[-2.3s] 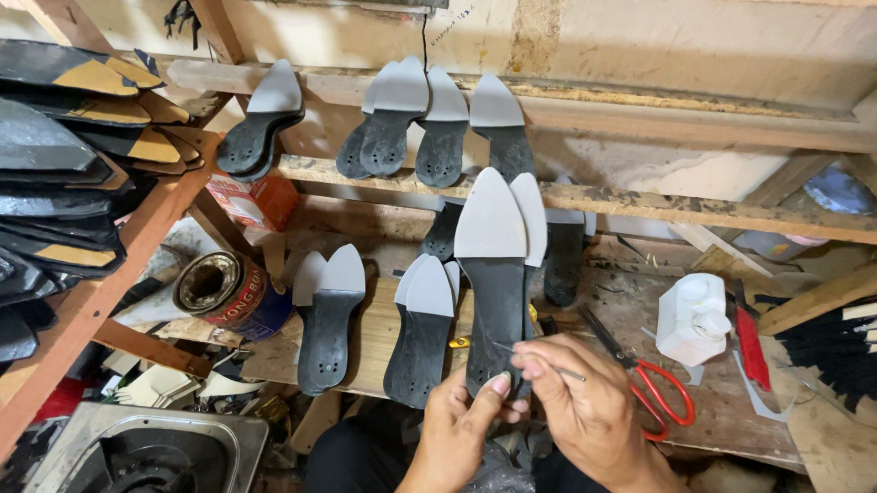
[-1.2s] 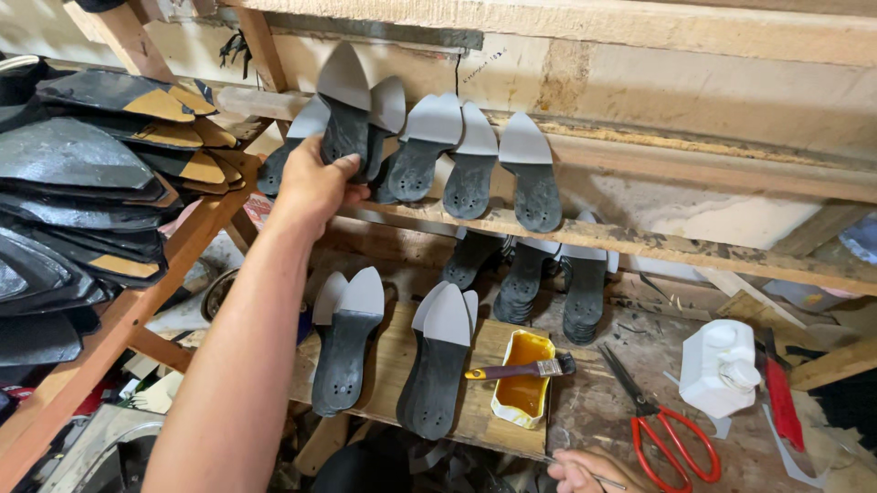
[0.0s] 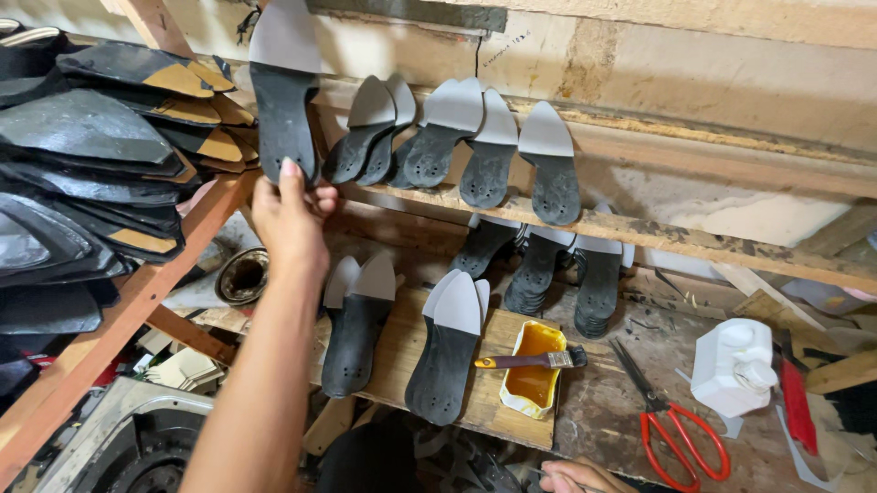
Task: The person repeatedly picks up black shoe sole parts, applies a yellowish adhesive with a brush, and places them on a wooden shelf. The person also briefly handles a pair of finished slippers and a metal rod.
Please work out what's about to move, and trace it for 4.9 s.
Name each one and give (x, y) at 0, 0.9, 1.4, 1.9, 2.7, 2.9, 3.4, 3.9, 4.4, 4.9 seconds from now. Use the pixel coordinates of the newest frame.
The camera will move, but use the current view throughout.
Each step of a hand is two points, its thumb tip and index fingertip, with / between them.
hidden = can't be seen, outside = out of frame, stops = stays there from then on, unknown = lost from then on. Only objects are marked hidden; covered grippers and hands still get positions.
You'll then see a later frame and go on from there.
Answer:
pair of black soles with grey tips: (370, 131) (370, 131) (370, 131) (370, 131) (366, 142) (366, 138) (366, 129) (352, 134) stops
pair of black soles with grey tips: (285, 85) (531, 335) (396, 145) (322, 99) (323, 118) (320, 114) (315, 126) stops
black sole with grey tip: (551, 162) (551, 162) (551, 162) (551, 162) (548, 163) (547, 160) (449, 115) (399, 129) stops
black sole with grey tip: (491, 151) (491, 151) (491, 151) (491, 151) (491, 151) (491, 151) (489, 153) (488, 156) (473, 155) (473, 155)
thin metal rod: hidden (594, 414) (576, 419) (562, 433) hidden hidden hidden hidden (593, 311) hidden
left hand: (289, 164)/(297, 172) (522, 417)/(525, 381) (374, 242)/(363, 205) (301, 119)/(300, 112) (341, 184)/(316, 156) (338, 170)/(318, 147) (364, 188)/(340, 157) (379, 296)/(368, 270) (379, 467)/(376, 454) (440, 423)/(433, 398)
right hand: (556, 474)/(548, 462) (552, 405)/(545, 380) (551, 441)/(555, 391) (542, 464)/(542, 419) (561, 192)/(574, 158) (563, 183)/(573, 140) (458, 156)/(471, 105) (480, 179)/(490, 138) (563, 341)/(580, 293) (582, 427)/(600, 396)

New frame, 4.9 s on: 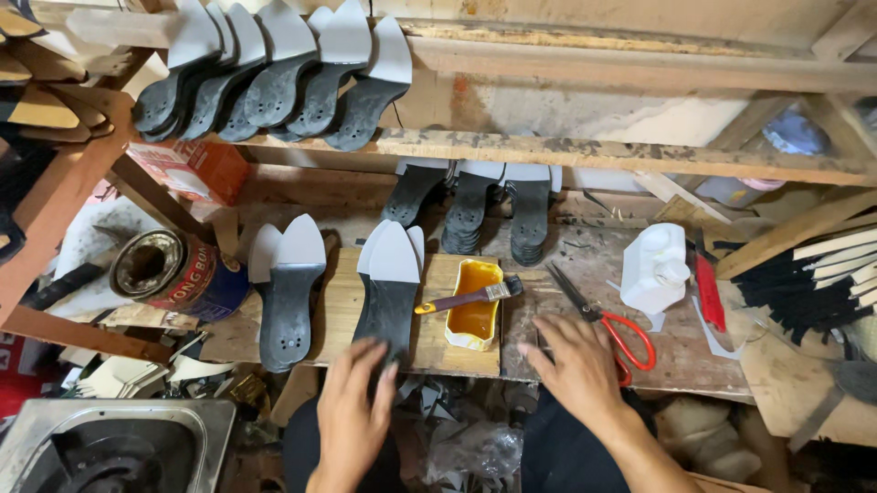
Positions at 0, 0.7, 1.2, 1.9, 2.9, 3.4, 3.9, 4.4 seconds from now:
black sole with grey tip: (389, 292) (380, 287) (384, 317) (406, 356) (403, 368) (406, 365) (422, 363) (449, 366)
glue brush with purple and yellow handle: (470, 297) (465, 300) (563, 269) (525, 282) (490, 294) (491, 296) (526, 302) (484, 329)
left hand: (389, 372)/(378, 350) (385, 330)/(365, 304) (392, 353)/(362, 320) (383, 356)/(416, 354) (407, 377)/(410, 365) (405, 373)/(408, 358) (421, 371)/(422, 345) (452, 378)/(449, 351)
right hand: (527, 348)/(540, 317) (481, 307)/(469, 290) (550, 275)/(550, 262) (503, 298)/(508, 288) (476, 308)/(487, 300) (479, 311)/(488, 304) (509, 321)/(512, 319) (465, 342)/(472, 327)

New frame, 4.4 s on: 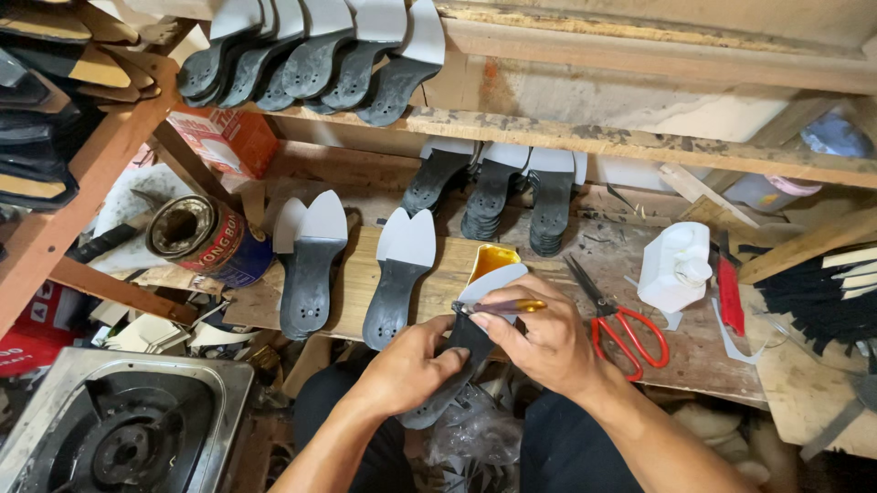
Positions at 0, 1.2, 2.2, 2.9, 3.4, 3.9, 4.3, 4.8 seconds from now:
black sole with grey tip: (463, 338) (484, 344) (424, 339) (460, 344) (470, 341) (462, 344) (474, 342) (479, 344)
glue brush with purple and yellow handle: (500, 307) (565, 295) (526, 286) (541, 293) (511, 334) (538, 337) (538, 342) (555, 313)
left hand: (464, 354)/(462, 330) (475, 367)/(462, 338) (426, 347)/(415, 325) (460, 359)/(462, 338) (469, 366)/(468, 345) (463, 364)/(469, 343) (471, 367)/(464, 342) (473, 367)/(470, 342)
right hand: (480, 319)/(488, 305) (531, 302)/(533, 289) (514, 297)/(517, 292) (516, 304)/(519, 299) (494, 337)/(499, 327) (522, 338)/(526, 321) (517, 352)/(520, 335) (537, 320)/(545, 304)

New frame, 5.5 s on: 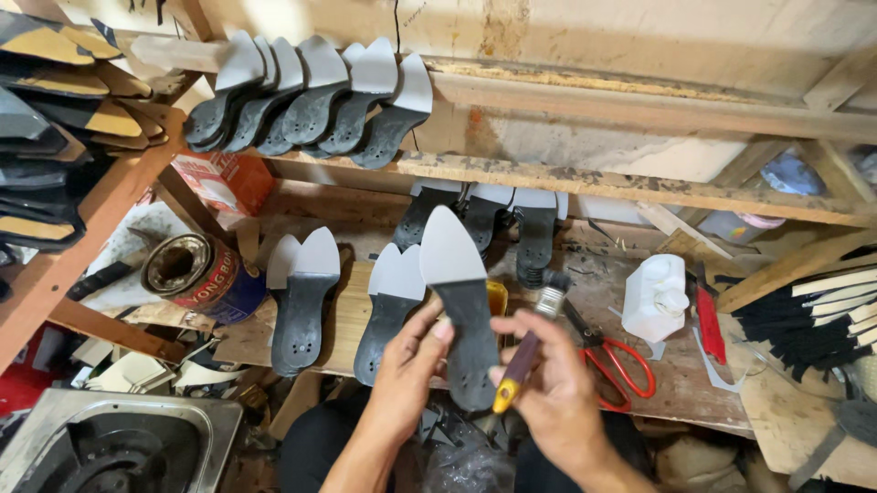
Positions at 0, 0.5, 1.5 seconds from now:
black sole with grey tip: (462, 304) (486, 117) (484, 121)
black sole with grey tip: (385, 308) (388, 299) (388, 340)
glue brush with purple and yellow handle: (529, 342) (534, 121) (494, 309)
left hand: (446, 331)/(446, 304) (408, 348)/(389, 313) (393, 365)/(388, 346)
right hand: (498, 375)/(518, 314) (504, 157)/(520, 100) (484, 322)/(493, 319)

